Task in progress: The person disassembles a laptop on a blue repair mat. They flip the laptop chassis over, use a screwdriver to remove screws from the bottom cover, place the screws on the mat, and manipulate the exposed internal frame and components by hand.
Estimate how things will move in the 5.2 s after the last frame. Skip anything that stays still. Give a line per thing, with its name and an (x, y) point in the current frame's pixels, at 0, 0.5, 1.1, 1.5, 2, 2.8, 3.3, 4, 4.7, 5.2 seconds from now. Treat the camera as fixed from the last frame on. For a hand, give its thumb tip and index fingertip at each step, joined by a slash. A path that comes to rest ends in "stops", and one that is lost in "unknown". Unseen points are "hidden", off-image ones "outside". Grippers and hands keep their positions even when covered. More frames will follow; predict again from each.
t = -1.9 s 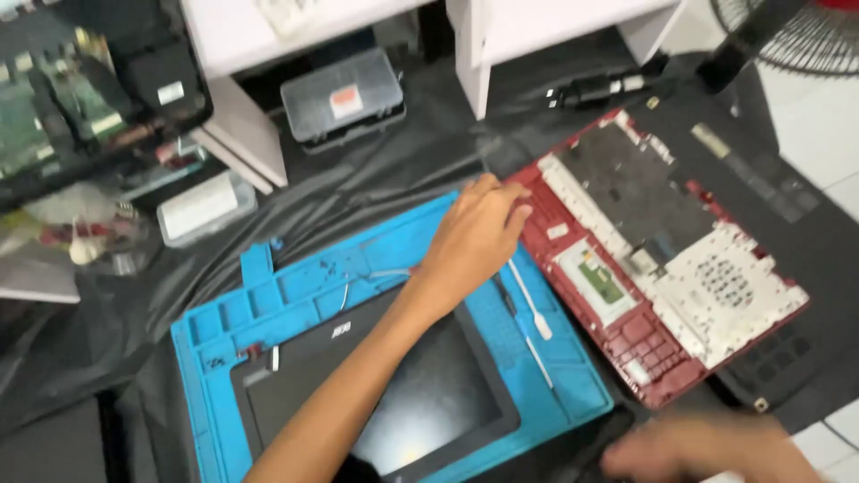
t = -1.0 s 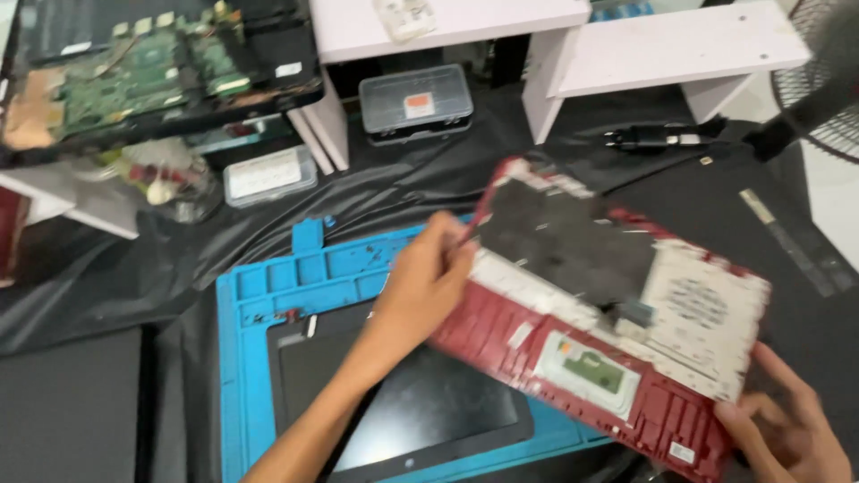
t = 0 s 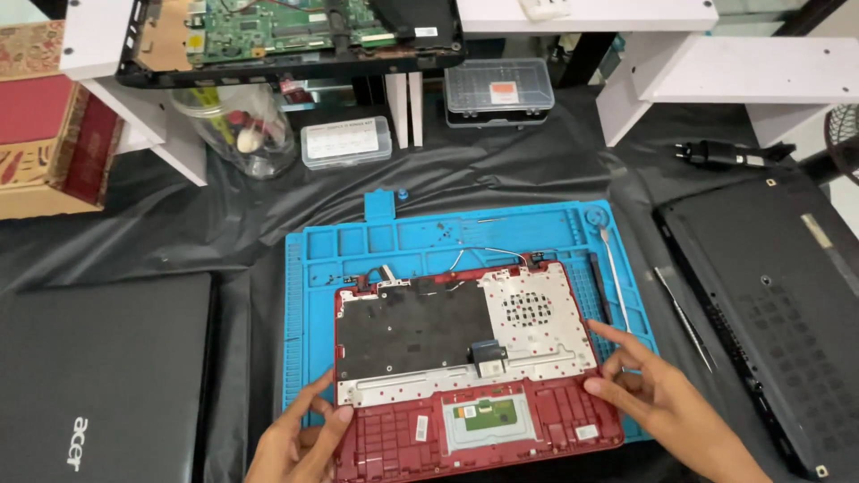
left hand: (348, 413)/(337, 380) (345, 419)/(335, 359) (345, 290)/(356, 256) (369, 273)/(366, 267) (363, 276)/(360, 270) (343, 317)/(344, 277) (357, 317)/(342, 280) (378, 327)/(344, 278) (369, 335)/(348, 313) (369, 336)/(351, 313)
right hand: (590, 391)/(585, 334) (552, 434)/(557, 379) (516, 466)/(491, 428) (522, 467)/(499, 424) (503, 462)/(484, 421) (547, 301)/(559, 257) (547, 317)/(557, 272) (543, 310)/(556, 273) (546, 319)/(549, 280) (554, 317)/(555, 279)

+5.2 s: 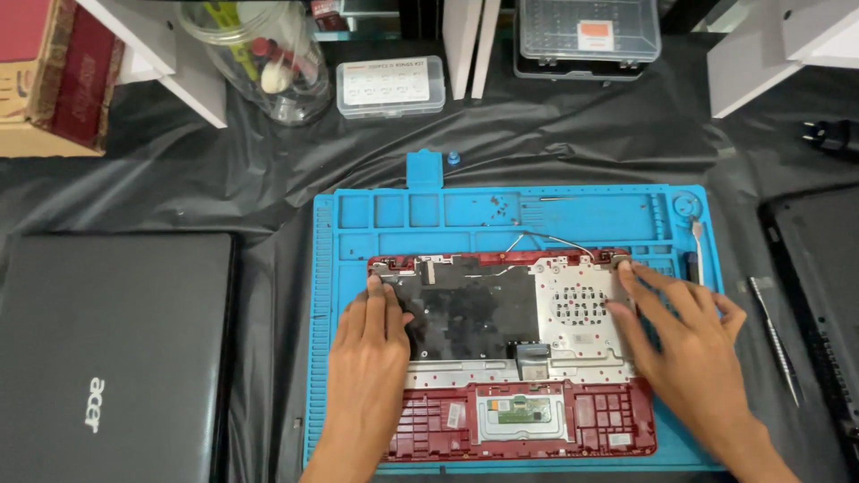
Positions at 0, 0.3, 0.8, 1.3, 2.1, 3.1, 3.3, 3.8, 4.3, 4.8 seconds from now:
red laptop palmrest chassis: (510, 360) (492, 354) (507, 344) stops
black and blue screwdriver: (693, 268) (693, 268) (702, 311) (742, 310) (797, 312) outside outside (838, 283) (798, 319) (813, 322)
silver metal spudger: (699, 255) (699, 255) (699, 255) (720, 292) (732, 287) (703, 298) stops
left hand: (400, 315)/(381, 287) (410, 310)/(387, 289) (612, 324)/(594, 314) (702, 279)/(692, 265) (732, 268)/(721, 259) (686, 193)/(699, 182) (680, 186)/(687, 183) (746, 243)/(734, 248) (740, 291)/(734, 296) (726, 277)/(723, 281)
right hand: (615, 313)/(624, 269) (724, 272)/(719, 259) (683, 306)/(711, 278) (734, 293)/(714, 263) (789, 288)/(754, 265) (850, 265)/(830, 239) (851, 262)/(835, 236) (775, 281)/(789, 254) (729, 307)/(753, 297) (738, 305)/(768, 293)

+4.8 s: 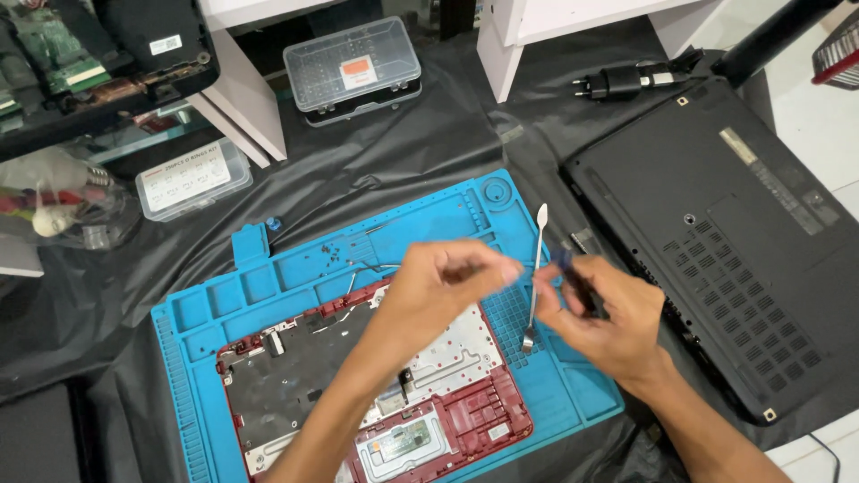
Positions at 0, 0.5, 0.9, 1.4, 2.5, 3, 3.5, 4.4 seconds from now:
black and blue screwdriver: (580, 284) (613, 241) (620, 237) (532, 252) (316, 211) (320, 215) (326, 193) (293, 219)
tiny black screw: hidden hidden hidden hidden hidden hidden (270, 260) (226, 303)
left hand: (505, 269)/(513, 269) (469, 201)/(467, 187) (492, 198)/(496, 195) (347, 237)/(346, 229) (260, 276)/(266, 263) (259, 277)/(265, 262) (273, 277)/(270, 266) (226, 316)/(219, 308)
right hand: (537, 284)/(553, 266) (571, 240)/(583, 232) (578, 237)/(590, 227) (510, 255)/(512, 236) (313, 216)/(310, 197) (329, 216)/(327, 195) (339, 184)/(335, 161) (300, 217)/(308, 162)

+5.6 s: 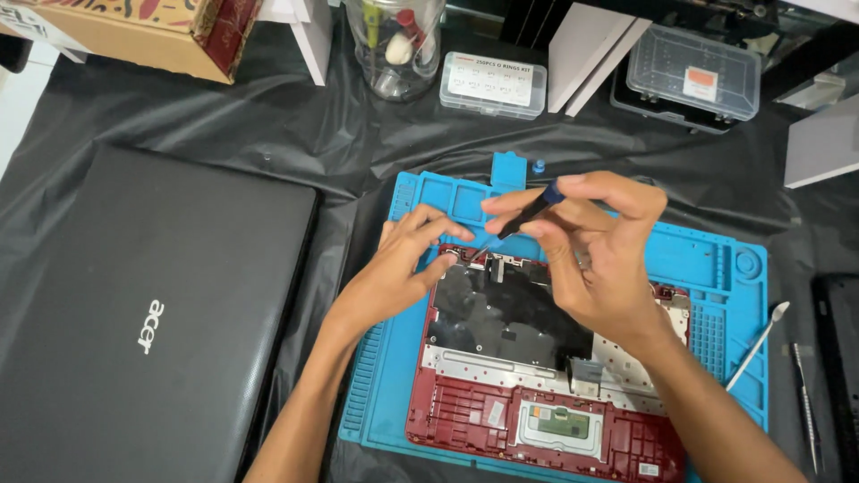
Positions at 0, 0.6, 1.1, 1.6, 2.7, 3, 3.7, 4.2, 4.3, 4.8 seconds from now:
black and blue screwdriver: (517, 223) (522, 238) (526, 237) (524, 235) (652, 151) (644, 163) (584, 219) (499, 218) stops
tiny black screw: hidden hidden hidden hidden hidden (503, 264) (469, 255) hidden hidden hidden
left hand: (454, 264)/(467, 242) (460, 269)/(472, 264) (460, 270)/(473, 265) (460, 270)/(473, 265) (470, 244)/(476, 237) (495, 278)/(493, 258) (462, 262)/(458, 254) (400, 205)/(416, 195) (402, 206)/(420, 197) (424, 217)/(437, 212)
right hand: (537, 222)/(575, 187) (529, 253)/(569, 225) (531, 249)/(567, 216) (541, 246)/(568, 216) (685, 125)/(750, 78) (700, 126)/(778, 77) (607, 206)/(716, 167) (515, 219)/(550, 181) (513, 220)/(547, 182) (518, 225)/(547, 187)

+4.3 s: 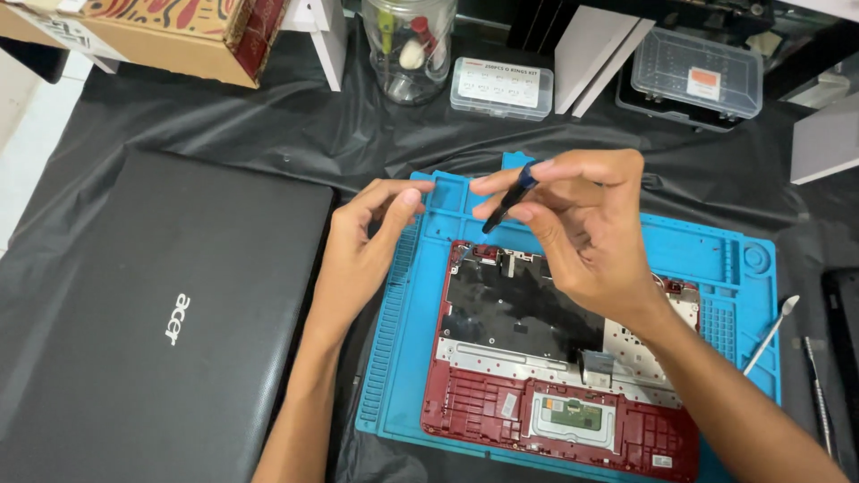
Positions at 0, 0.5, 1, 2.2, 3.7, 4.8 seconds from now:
black and blue screwdriver: (503, 205) (508, 207) (509, 212) (495, 227) (512, 228) outside
left hand: (414, 196)/(430, 189) (435, 207)/(447, 203) (459, 240)/(467, 242) (482, 269)/(470, 252) (476, 267)/(481, 251) (562, 216)/(562, 214)
right hand: (520, 206)/(552, 167) (525, 212)/(552, 172) (526, 218)/(554, 180) (503, 230)/(530, 203) (526, 233)/(543, 196) outside

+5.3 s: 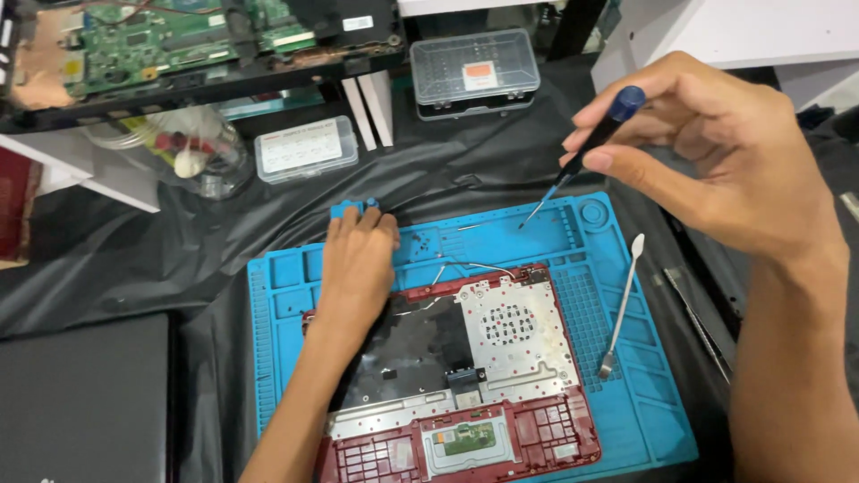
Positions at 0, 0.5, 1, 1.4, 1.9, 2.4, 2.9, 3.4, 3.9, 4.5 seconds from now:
black and blue screwdriver: (580, 158) (570, 159) (561, 160) (540, 189) (564, 205) (591, 249) (597, 244) (564, 246) (570, 242) (577, 240)
tiny black screw: hidden hidden hidden (400, 234) (422, 230) hidden hidden hidden hidden hidden
left hand: (383, 246)/(389, 239) (398, 252)/(392, 241) (386, 230)/(398, 224) (386, 226)/(405, 237) (403, 226)/(420, 239) (438, 226)/(459, 205) (417, 220)/(436, 204) (408, 221)/(415, 204) (383, 272)/(428, 250) (393, 262)/(419, 248)
right hand: (598, 156)/(599, 115) (592, 152)/(606, 111) (589, 148)/(608, 116) (576, 178)/(606, 144) (568, 199)/(626, 168) (612, 247)/(666, 209) (615, 246)/(660, 208) (572, 263)/(614, 220) (589, 227)/(640, 195) (581, 232)/(633, 190)

